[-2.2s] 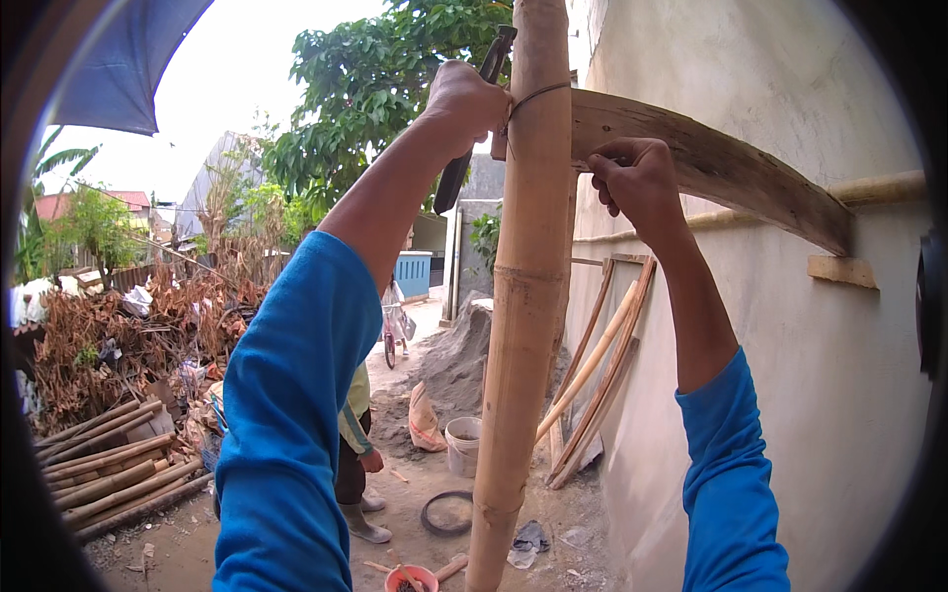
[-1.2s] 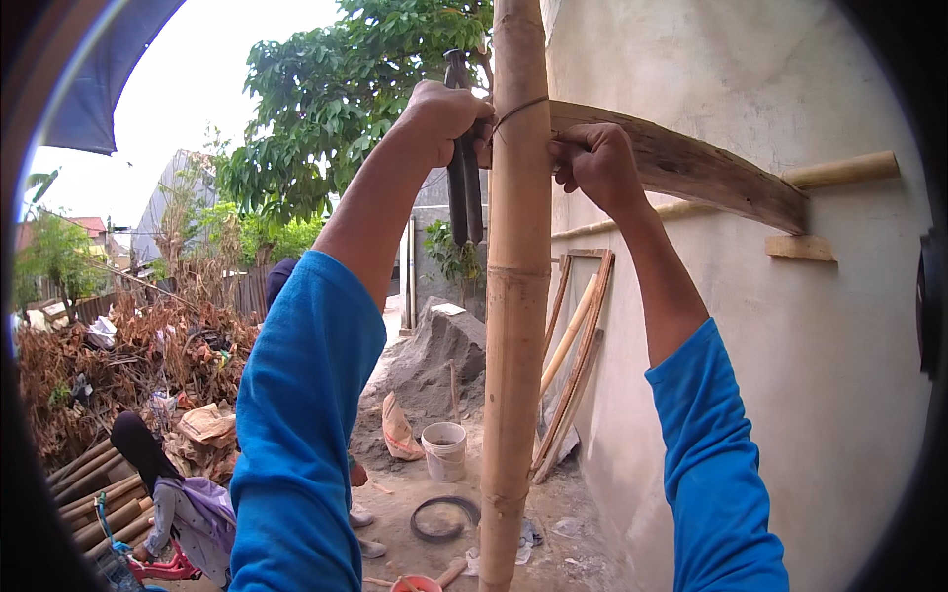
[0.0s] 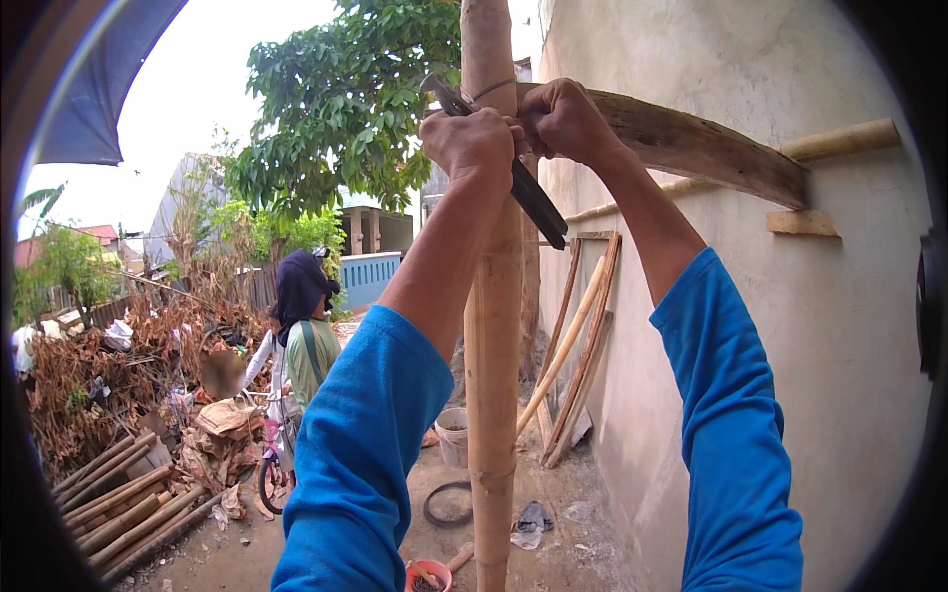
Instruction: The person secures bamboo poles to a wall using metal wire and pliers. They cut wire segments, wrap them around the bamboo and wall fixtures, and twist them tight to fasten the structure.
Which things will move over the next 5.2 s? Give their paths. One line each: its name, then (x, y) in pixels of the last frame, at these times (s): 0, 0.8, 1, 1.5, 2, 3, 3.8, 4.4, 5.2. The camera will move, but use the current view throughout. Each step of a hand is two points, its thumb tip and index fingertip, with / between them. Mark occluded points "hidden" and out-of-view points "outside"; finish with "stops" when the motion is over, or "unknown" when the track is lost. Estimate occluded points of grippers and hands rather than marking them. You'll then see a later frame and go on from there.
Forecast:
black pincer pliers: (514, 175) (496, 188) (504, 198) (518, 143) (516, 163) (532, 198) (386, 173) (449, 130) (453, 171)
cut length of tie wire: hidden hidden hidden (518, 116) (488, 114) (494, 103) (499, 106) (491, 99) (491, 106)
left hand: (487, 107)/(494, 117) (500, 120)/(493, 129) (479, 120)/(480, 127) (519, 134)/(526, 144) (524, 138)/(532, 140) (544, 172)/(552, 179) (385, 94)/(397, 115) (457, 89)/(455, 77) (459, 102)/(463, 112)
right hand: (528, 123)/(528, 134) (514, 125)/(509, 126) (505, 122)/(502, 122) (517, 124)/(512, 121) (520, 122)/(514, 119) (526, 127)/(524, 119) (525, 129)/(522, 123) (518, 130)/(513, 125) (516, 127)/(517, 122)

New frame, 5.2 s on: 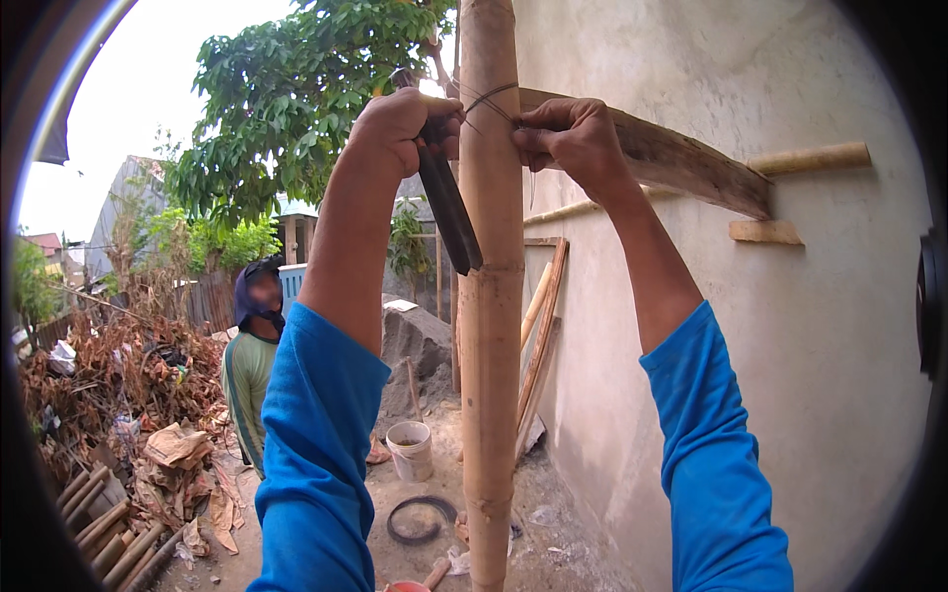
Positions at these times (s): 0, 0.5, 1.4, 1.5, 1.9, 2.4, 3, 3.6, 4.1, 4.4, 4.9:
black pincer pliers: (437, 175) (470, 168) (463, 172) (459, 172) (450, 180) (421, 184) (371, 174) (323, 386) outside outside outside
cut length of tie wire: (489, 105) (509, 116) (498, 124) (495, 124) (488, 132) (480, 136) (410, 129) (335, 362) (327, 545) (312, 581) (299, 590)
left hand: (451, 97)/(453, 109) (499, 98)/(493, 99) (491, 106)/(480, 106) (491, 104)/(480, 104) (476, 105)/(469, 108) (465, 109)/(463, 120) (400, 109)/(398, 117) (332, 325)/(333, 329) outside outside outside
right hand: (517, 130)/(515, 124) (515, 126)/(514, 122) (508, 121)/(502, 118) (506, 121)/(501, 117) (506, 134)/(499, 126) (550, 172)/(543, 165) (536, 199)/(527, 190) (527, 367)/(521, 356) outside outside outside

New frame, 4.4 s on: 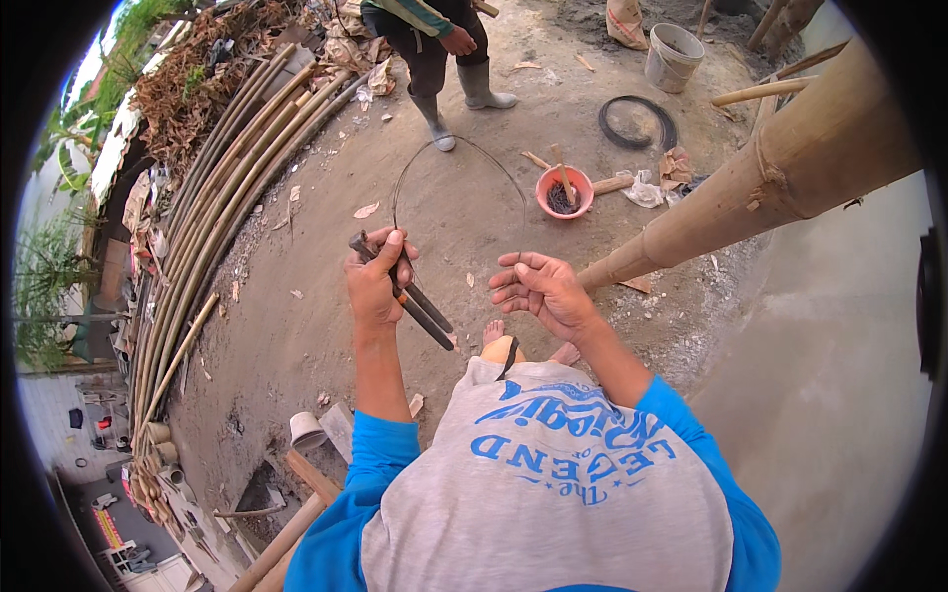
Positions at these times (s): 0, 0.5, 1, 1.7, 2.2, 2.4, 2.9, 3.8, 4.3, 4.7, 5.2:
black pincer pliers: (403, 290) (383, 296) (378, 292) (421, 291) (490, 257) (505, 248) (478, 270) (429, 310) (408, 267) (385, 261) (370, 270)
cut length of tie wire: (449, 136) (429, 145) (432, 148) (480, 256) (517, 254) hidden hidden (497, 246) (445, 229) (423, 267) (405, 285)
left hand: (397, 232)/(400, 232) (394, 245)/(398, 249) (395, 252)/(397, 256) (466, 253)/(463, 253) (512, 268)/(510, 269) (520, 263)/(519, 264) (496, 248)/(496, 247) (473, 257)/(460, 269) (397, 197)/(416, 200) (377, 206)/(386, 207) (359, 217)/(366, 217)
right hand: (519, 264)/(501, 265) (516, 231)/(512, 223) (500, 252)/(497, 242) (490, 278)/(487, 277) (521, 277)/(521, 278) (520, 271)/(522, 273) (528, 272)/(531, 268) (508, 192)/(505, 195) (462, 251)/(460, 250) (461, 299)/(457, 297) (442, 317)/(439, 323)

